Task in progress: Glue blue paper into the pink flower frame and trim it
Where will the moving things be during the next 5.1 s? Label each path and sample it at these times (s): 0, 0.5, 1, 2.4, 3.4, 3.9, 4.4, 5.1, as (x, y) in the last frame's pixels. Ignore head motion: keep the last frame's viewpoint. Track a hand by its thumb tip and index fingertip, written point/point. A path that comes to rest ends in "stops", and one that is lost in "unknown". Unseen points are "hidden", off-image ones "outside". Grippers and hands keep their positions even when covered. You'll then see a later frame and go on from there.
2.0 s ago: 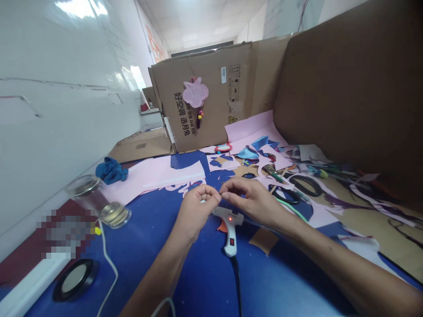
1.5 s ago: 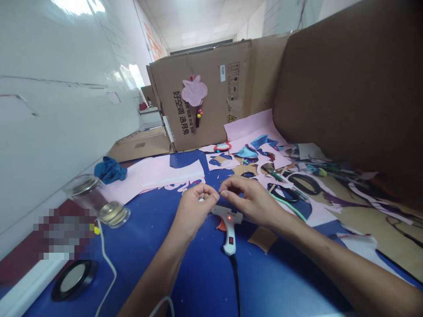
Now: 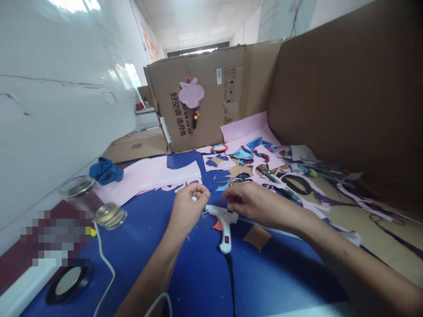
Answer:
white hot glue gun: (225, 222) (225, 222) (225, 222) (225, 222) (230, 228) (231, 227) (228, 224) (222, 219)
small brown cardboard square: (257, 237) (250, 240) (255, 247) hidden (187, 219) stops
small white bead: (194, 198) (193, 198) hidden (154, 203) (164, 207) (167, 208) hidden hidden
left hand: (209, 193)/(208, 196) (202, 193)/(207, 194) (198, 192)/(204, 194) (167, 195)/(167, 199) (172, 202)/(176, 204) (174, 203)/(178, 205) (181, 216)/(183, 219) (181, 221)/(182, 223)
right hand: (231, 204)/(225, 206) (249, 232)/(253, 240) (255, 237)/(259, 247) (223, 214)/(225, 226) (220, 229)/(232, 226) (226, 238)/(231, 235) unknown

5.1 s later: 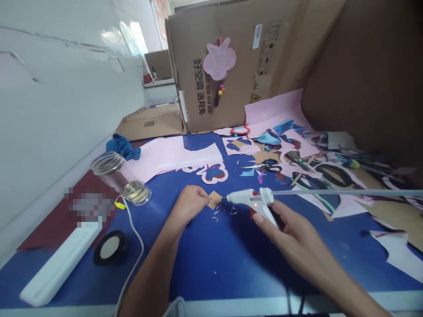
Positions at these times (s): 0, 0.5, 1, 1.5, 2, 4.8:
white hot glue gun: (256, 203) (239, 190) (236, 191) stops
right hand: (255, 212)/(254, 214) (238, 197)/(242, 206) (236, 199)/(240, 207) (236, 198)/(239, 206) (237, 197)/(240, 205) (235, 198)/(235, 205)

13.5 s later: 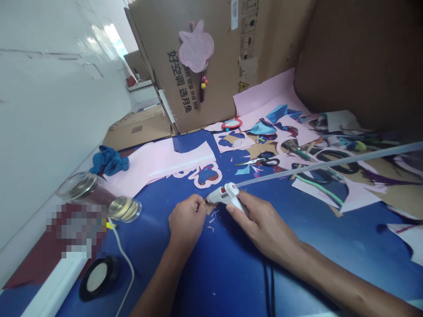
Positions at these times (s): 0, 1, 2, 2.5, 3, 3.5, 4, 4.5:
white hot glue gun: (228, 195) (229, 194) (228, 194) (243, 185) (251, 208) stops
small brown cardboard square: (210, 209) (210, 209) (210, 209) (207, 201) (207, 201) (214, 187) (261, 176) hidden
dark purple tassel with cord: hidden hidden hidden hidden (192, 231) (198, 225) (223, 204) (231, 203)
left hand: (199, 205)/(203, 210) (199, 205)/(203, 210) (199, 206)/(203, 210) (199, 200)/(200, 205) (200, 198)/(200, 201) (202, 193)/(201, 198) (219, 173)/(216, 180) (231, 176)/(228, 185)
right hand: (230, 204)/(230, 210) (230, 203)/(230, 208) (230, 203)/(231, 210) (241, 189)/(244, 204) (256, 205)/(260, 213) (228, 185)/(227, 192) (258, 160)/(251, 155) (234, 180)/(228, 170)

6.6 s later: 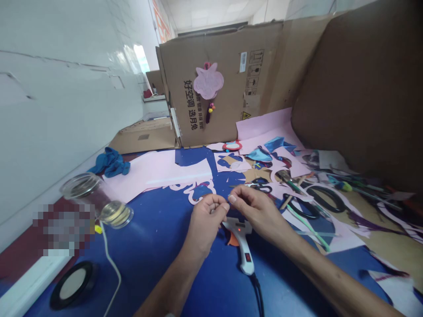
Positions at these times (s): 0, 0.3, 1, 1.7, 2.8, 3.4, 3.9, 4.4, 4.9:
dark purple tassel with cord: (223, 228) (223, 229) (223, 230) (225, 230) hidden (220, 224) (229, 230) (250, 209) (246, 212)
small white bead: (211, 210) (218, 213) (212, 213) (213, 212) hidden (217, 208) (215, 196) hidden hidden
left hand: (230, 204)/(226, 207) (230, 210)/(232, 205) (227, 204)/(230, 212) (228, 205)/(230, 213) (227, 205)/(229, 202) (218, 198)/(216, 200) (215, 194)/(213, 195) (185, 195)/(185, 201) (192, 198)/(187, 200)
right hand: (230, 195)/(233, 206) (234, 193)/(236, 203) (235, 189)/(235, 199) (236, 188)/(236, 198) (228, 206)/(231, 213) (221, 207)/(221, 202) (219, 205)/(223, 207) (244, 181)/(248, 182) (240, 185)/(244, 186)

